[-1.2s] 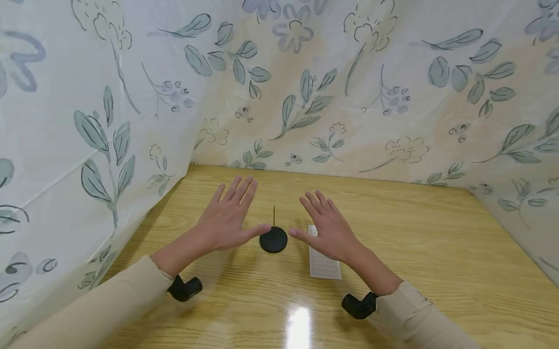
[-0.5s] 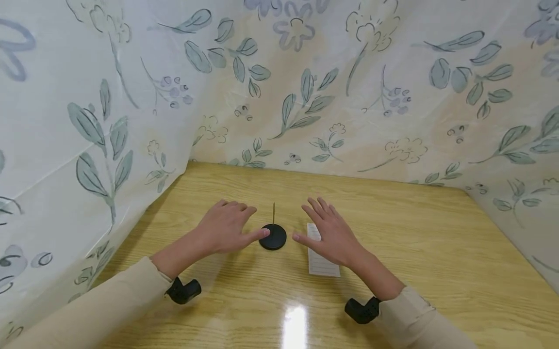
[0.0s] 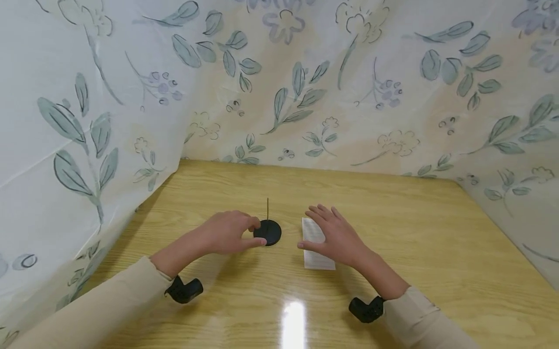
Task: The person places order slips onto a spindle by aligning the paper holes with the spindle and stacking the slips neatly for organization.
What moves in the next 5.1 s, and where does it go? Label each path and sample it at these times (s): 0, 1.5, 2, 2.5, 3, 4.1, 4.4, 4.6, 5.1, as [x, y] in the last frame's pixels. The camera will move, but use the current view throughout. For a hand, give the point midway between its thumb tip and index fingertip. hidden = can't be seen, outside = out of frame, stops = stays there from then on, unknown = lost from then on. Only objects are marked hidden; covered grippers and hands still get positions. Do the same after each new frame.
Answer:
left hand: [263, 238] [289, 257] [299, 254] [303, 251] [304, 249] [308, 234] [308, 233] [306, 233] [307, 228]
right hand: [304, 230] [315, 252] [318, 248] [320, 243] [318, 240] stops

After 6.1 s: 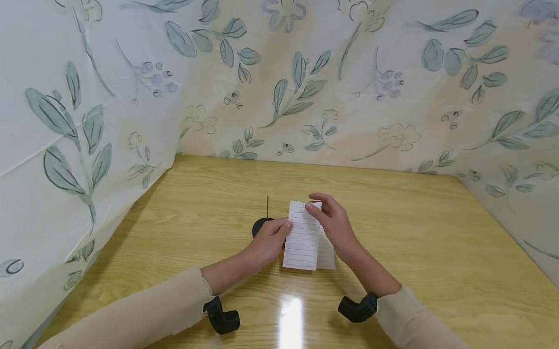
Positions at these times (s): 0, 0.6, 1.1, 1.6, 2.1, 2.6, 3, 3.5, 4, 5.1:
white lined order slip: [302, 236] [294, 232] [286, 228] [278, 223] [275, 223] [268, 226] [265, 229] [271, 228] [273, 228] [272, 241]
left hand: [300, 228] [286, 230] [271, 212] [267, 198] [269, 194] [264, 197] [264, 197] [265, 199] [266, 201] [265, 212]
right hand: [309, 201] [293, 205] [284, 203] [276, 197] [274, 193] [269, 197] [267, 197] [269, 198] [271, 201] [275, 213]

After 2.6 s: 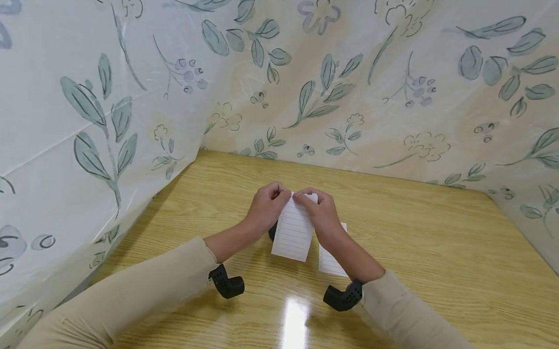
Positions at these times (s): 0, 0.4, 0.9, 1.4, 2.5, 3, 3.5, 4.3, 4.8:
white lined order slip: [293, 227] [290, 229] [296, 229] [297, 228] [294, 241] [292, 248] [293, 249] stops
left hand: [290, 197] [290, 198] [291, 200] [292, 201] [289, 212] [287, 217] [285, 223] stops
right hand: [295, 197] [294, 198] [295, 199] [296, 201] [298, 213] [298, 220] [298, 223] stops

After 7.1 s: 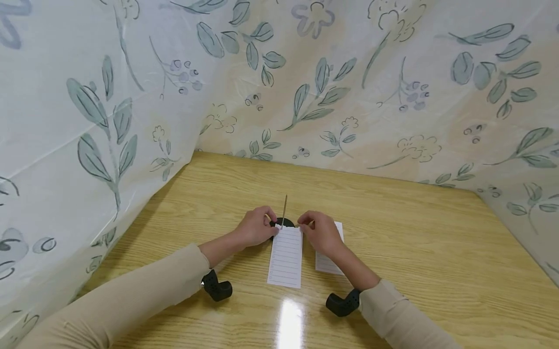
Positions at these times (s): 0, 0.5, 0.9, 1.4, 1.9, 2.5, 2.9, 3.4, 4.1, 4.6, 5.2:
white lined order slip: [286, 257] [281, 260] [287, 270] stops
white lined order slip: [328, 257] [328, 257] [328, 257] [328, 257] [328, 257] [336, 249] [334, 251] [334, 248] [341, 242] [338, 255] [322, 261]
left hand: [279, 228] [281, 237] [296, 251] [309, 245] [318, 243] [321, 247] [322, 247] [325, 241] [330, 237] [324, 239] [310, 243]
right hand: [301, 226] [307, 229] [316, 243] [327, 249] [331, 248] [332, 248] [332, 245] [333, 249] [335, 249] [329, 253] [327, 228]

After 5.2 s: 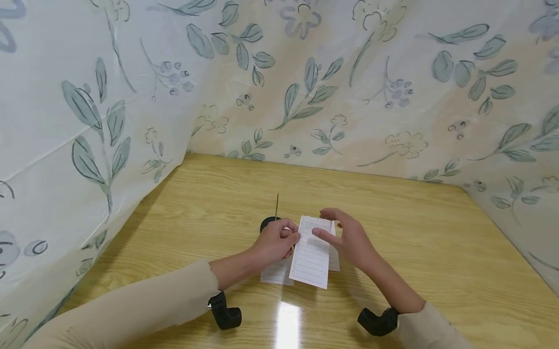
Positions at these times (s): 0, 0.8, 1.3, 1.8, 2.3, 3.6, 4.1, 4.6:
white lined order slip: [313, 252] [309, 247] [304, 245] [295, 243] [287, 239] [286, 218] [284, 213] [281, 216]
left hand: [302, 237] [288, 224] [276, 210] [285, 217] [280, 218] [278, 194] stops
right hand: [319, 223] [314, 221] [307, 218] [297, 219] [288, 216] [283, 193] stops

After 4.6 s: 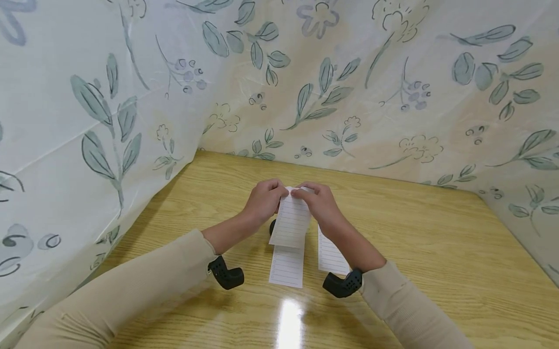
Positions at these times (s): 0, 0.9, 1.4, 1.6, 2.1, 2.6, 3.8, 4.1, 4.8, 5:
white lined order slip: [292, 218] [293, 222] [294, 227] [294, 234] [294, 240] [293, 244] [288, 252] stops
left hand: [288, 195] [288, 200] [287, 206] [288, 209] [288, 212] [287, 219] [281, 228] stops
right hand: [293, 193] [294, 197] [293, 204] [293, 207] [294, 210] [292, 216] [289, 226] stops

